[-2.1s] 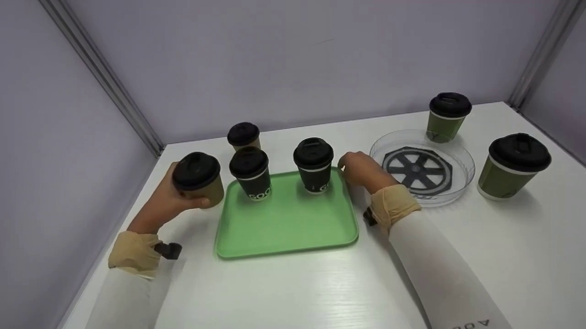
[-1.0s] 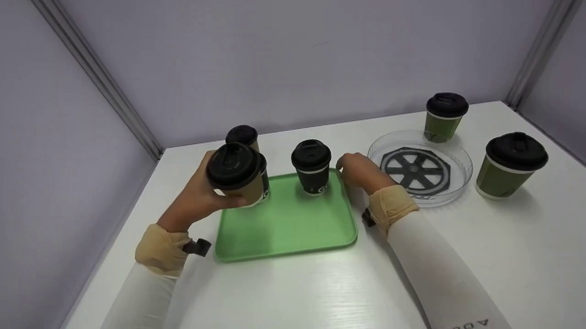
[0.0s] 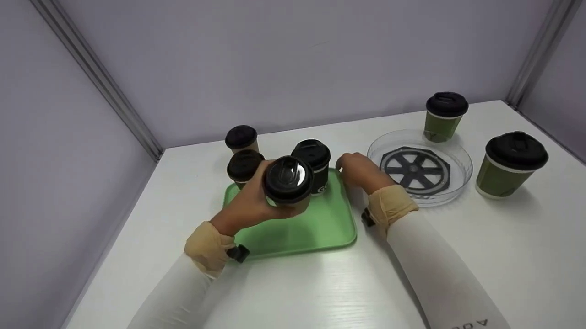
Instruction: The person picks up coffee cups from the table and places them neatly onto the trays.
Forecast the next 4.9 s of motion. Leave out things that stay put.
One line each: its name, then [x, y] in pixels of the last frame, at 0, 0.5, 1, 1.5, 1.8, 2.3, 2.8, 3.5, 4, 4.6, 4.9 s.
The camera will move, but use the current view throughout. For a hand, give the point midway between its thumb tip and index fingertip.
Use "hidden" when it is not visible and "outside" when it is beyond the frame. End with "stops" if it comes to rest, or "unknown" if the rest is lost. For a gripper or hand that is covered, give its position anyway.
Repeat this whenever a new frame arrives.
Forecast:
brown paper coffee cup with black lid: [288, 186] [302, 193] [316, 199] [321, 205] [322, 206] stops
left hand: [293, 186] [305, 193] [317, 198] [324, 204] [325, 206] [324, 208] [324, 210] [318, 210] [305, 208] [258, 180] [235, 162]

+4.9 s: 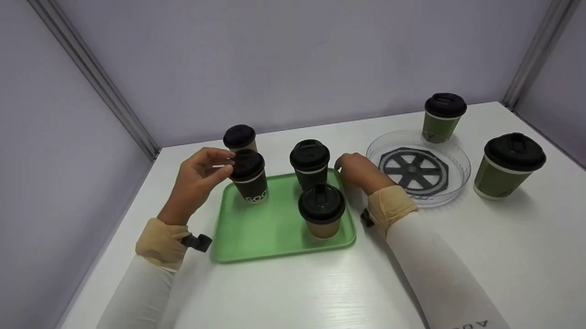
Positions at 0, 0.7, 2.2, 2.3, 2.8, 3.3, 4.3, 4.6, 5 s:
brown paper coffee cup with black lid: [241, 141] [241, 141] [240, 140] [240, 140] [237, 140] [219, 150] [203, 170] [201, 178] [201, 188]
left hand: [234, 162] [217, 146] [237, 139] [239, 138] [237, 136] [223, 147] [204, 163] [200, 170] [201, 180]

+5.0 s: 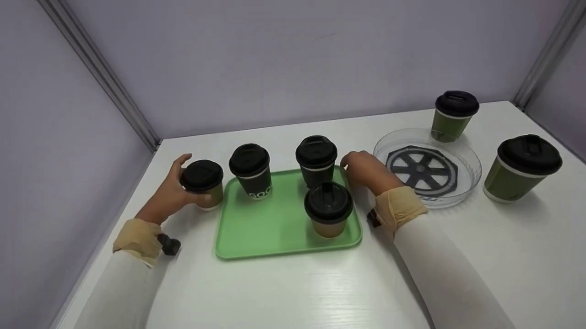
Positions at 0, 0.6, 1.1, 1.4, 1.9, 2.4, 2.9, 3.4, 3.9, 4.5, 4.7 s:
brown paper coffee cup with black lid: [204, 184] [201, 197] [198, 196] [202, 194] [223, 201] [235, 211] [245, 214] stops
left hand: [203, 174] [205, 198] [204, 196] [208, 192] [226, 199] [238, 206] [246, 209] [249, 212] stops

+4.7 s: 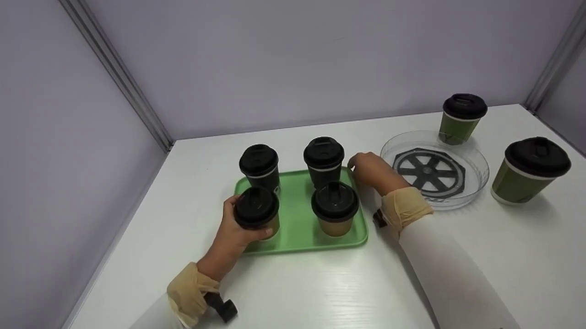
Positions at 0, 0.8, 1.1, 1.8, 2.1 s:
left hand: [260, 211] [261, 210] [261, 212] [227, 182] [241, 155]
right hand: [352, 170] [352, 170] [352, 170] [354, 156] [377, 147]

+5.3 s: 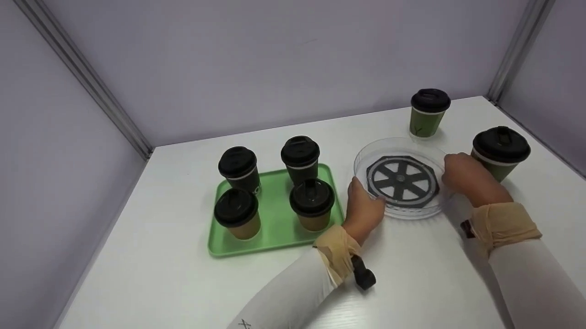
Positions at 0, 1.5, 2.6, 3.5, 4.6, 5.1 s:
clear round turntable tray: [403, 179] [405, 193] stops
green paper coffee cup with black lid: [497, 155] [497, 155] [497, 155] [494, 158] [485, 144] [456, 148]
left hand: [366, 183] [361, 196] [367, 197] stops
right hand: [449, 173] [452, 171] [502, 130] [499, 150] [487, 136] [458, 140]

